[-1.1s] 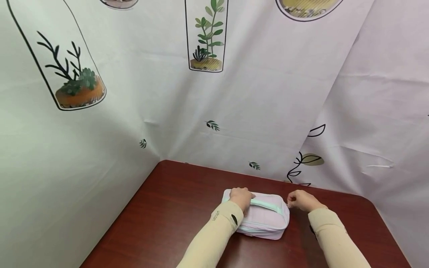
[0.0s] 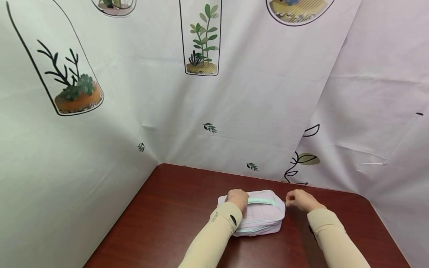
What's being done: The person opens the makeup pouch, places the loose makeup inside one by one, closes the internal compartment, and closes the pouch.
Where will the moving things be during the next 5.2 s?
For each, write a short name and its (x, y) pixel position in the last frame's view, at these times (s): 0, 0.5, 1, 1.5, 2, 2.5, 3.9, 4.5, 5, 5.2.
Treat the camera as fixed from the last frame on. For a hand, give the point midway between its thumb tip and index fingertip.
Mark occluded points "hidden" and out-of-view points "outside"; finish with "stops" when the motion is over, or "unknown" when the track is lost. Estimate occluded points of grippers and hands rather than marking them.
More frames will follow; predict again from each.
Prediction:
left hand: (243, 212) (242, 212) (241, 213) (242, 213) (243, 215) (244, 215) (251, 219) stops
right hand: (287, 208) (286, 208) (285, 207) (283, 207) (280, 206) (276, 207) (275, 209) stops

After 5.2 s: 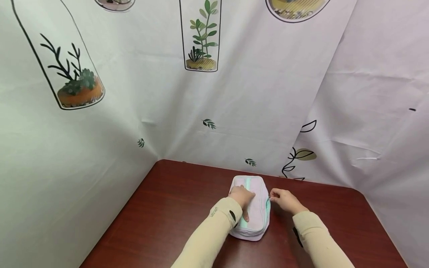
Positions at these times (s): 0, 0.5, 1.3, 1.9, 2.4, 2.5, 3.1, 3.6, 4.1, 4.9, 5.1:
lilac makeup pouch with mint handle: (249, 207) (249, 207) (249, 205) (248, 205) (244, 200) (242, 199) (242, 199) (244, 204) (243, 203) stops
left hand: (249, 211) (250, 210) (250, 209) (250, 208) (244, 205) (244, 204) (244, 206) (244, 214) (244, 210) (244, 204) (245, 203)

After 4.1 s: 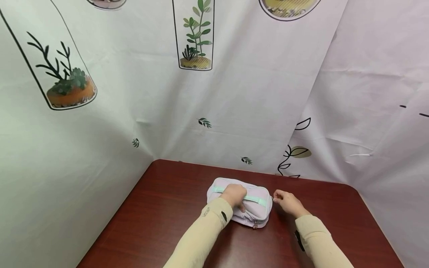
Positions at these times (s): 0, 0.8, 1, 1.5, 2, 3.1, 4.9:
lilac makeup pouch with mint handle: (239, 202) (238, 200) (238, 199) (237, 197) (237, 196) (238, 199) (249, 204)
left hand: (240, 209) (240, 203) (241, 202) (242, 198) (242, 196) (209, 214) unknown
right hand: (273, 203) (273, 202) (273, 202) (272, 206) (266, 211) (258, 184) (275, 190)

